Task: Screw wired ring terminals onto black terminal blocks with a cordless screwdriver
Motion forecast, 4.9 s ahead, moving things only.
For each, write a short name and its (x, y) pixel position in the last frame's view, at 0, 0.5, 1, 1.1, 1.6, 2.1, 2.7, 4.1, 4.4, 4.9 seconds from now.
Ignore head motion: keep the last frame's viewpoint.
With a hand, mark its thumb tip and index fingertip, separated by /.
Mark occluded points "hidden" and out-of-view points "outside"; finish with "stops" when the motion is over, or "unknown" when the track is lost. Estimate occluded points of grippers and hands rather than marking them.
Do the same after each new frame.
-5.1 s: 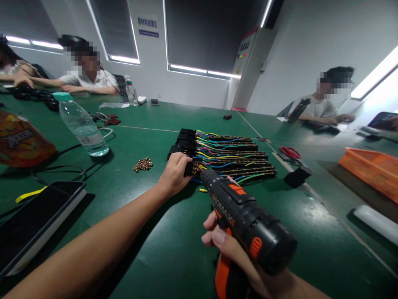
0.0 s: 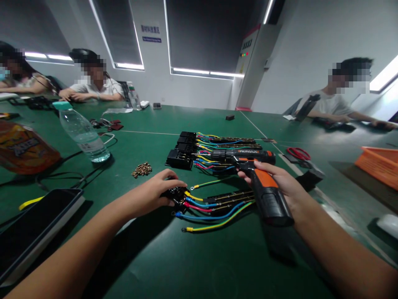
yellow-green wire with ring terminal: (223, 223) (223, 222) (221, 222) (221, 222) (221, 222) (221, 222) (221, 222) (194, 219) (195, 206) (193, 198)
left hand: (171, 199)/(187, 187) (172, 200)/(187, 188) (174, 202)/(186, 188) (174, 202)/(186, 187) (173, 203)/(187, 187) (175, 205)/(186, 187) (173, 207)/(184, 188) (175, 208)/(182, 190) (175, 207)/(183, 187) (162, 178)/(163, 178)

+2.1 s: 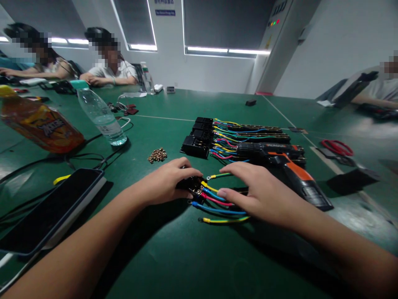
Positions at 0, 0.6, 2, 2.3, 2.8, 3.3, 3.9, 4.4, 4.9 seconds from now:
yellow-green wire with ring terminal: (236, 221) (236, 221) (213, 211) (215, 197) (211, 189) stops
left hand: (192, 194)/(203, 177) (189, 196)/(201, 177) (191, 197)/(199, 179) (192, 196)/(200, 176) (178, 165)/(179, 165) (146, 163)/(147, 160) (152, 163)/(153, 159) (157, 161)/(156, 161) (160, 162)/(158, 164)
right hand: (220, 191)/(220, 175) (210, 207)/(216, 197) (213, 214)/(218, 216) (219, 203)/(217, 203) (217, 195)/(214, 193) stops

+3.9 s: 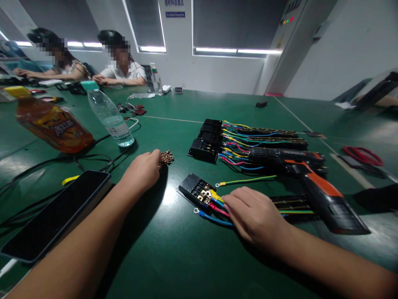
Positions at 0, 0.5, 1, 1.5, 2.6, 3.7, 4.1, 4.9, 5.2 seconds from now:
small brass screw: hidden hidden hidden hidden (197, 175) (207, 184) (209, 185) hidden hidden
left hand: (159, 166)/(159, 162) (164, 165)/(162, 164) (166, 165)/(164, 168) (170, 166)/(167, 171) (198, 177)/(200, 174) (205, 186)/(208, 183) (206, 188)/(210, 188) (206, 192)/(213, 192) (207, 192)/(214, 192)
right hand: (228, 207)/(223, 206) (228, 207)/(223, 206) (226, 207)/(223, 205) (231, 204)/(222, 200) (225, 200)/(225, 205) (232, 200)/(229, 204) (232, 200)/(230, 206) (233, 202)/(229, 205) (235, 203)/(230, 206)

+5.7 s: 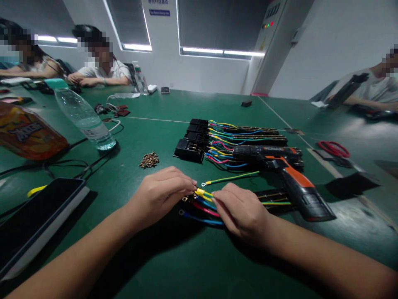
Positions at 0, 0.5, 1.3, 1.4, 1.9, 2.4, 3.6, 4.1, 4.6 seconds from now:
black terminal block with colored wires: (188, 199) (182, 192) (186, 195) (186, 196) (186, 194) (187, 194) (190, 193) stops
left hand: (189, 192)/(195, 191) (187, 199)/(192, 185) (186, 204)/(193, 191) (187, 204)/(195, 191) (183, 199)/(192, 187) stops

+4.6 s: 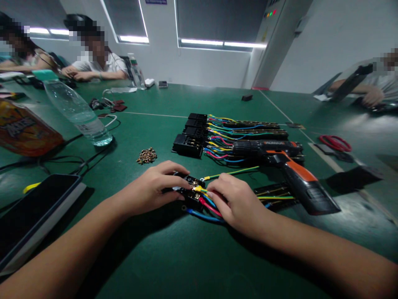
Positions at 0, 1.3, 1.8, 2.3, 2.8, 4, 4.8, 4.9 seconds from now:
yellow-green wire with ring terminal: (206, 191) (206, 191) (206, 190) (205, 191) (206, 192) (204, 194) (201, 201) (199, 201)
left hand: (181, 192)/(191, 189) (182, 193)/(190, 190) (182, 193)/(190, 190) (181, 195)/(190, 190) (183, 194)/(190, 191) (188, 200)/(188, 194) stops

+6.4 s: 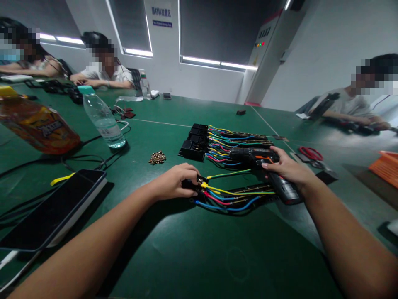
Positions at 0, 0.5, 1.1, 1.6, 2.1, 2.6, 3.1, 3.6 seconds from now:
black and orange cordless screwdriver: (267, 164) (276, 159) (312, 173) (312, 188) (297, 195) (296, 201) (288, 213) (289, 214)
black terminal block with colored wires: (194, 184) (195, 183) (199, 180) (202, 177) (204, 172) (204, 169) stops
yellow-green wire with ring terminal: (239, 194) (237, 192) (243, 189) (247, 185) (242, 176) (227, 170) (221, 170) (222, 169)
left hand: (196, 194)/(196, 187) (197, 191)/(196, 186) (201, 187)/(200, 181) (202, 184)/(202, 179) (205, 176)/(205, 175) stops
right hand: (261, 164)/(269, 148) (269, 152)/(278, 146) (319, 171)/(291, 155) (320, 184)/(285, 168) (305, 200)/(268, 183) (298, 206)/(266, 200) (285, 236)/(270, 183) (288, 229)/(271, 184)

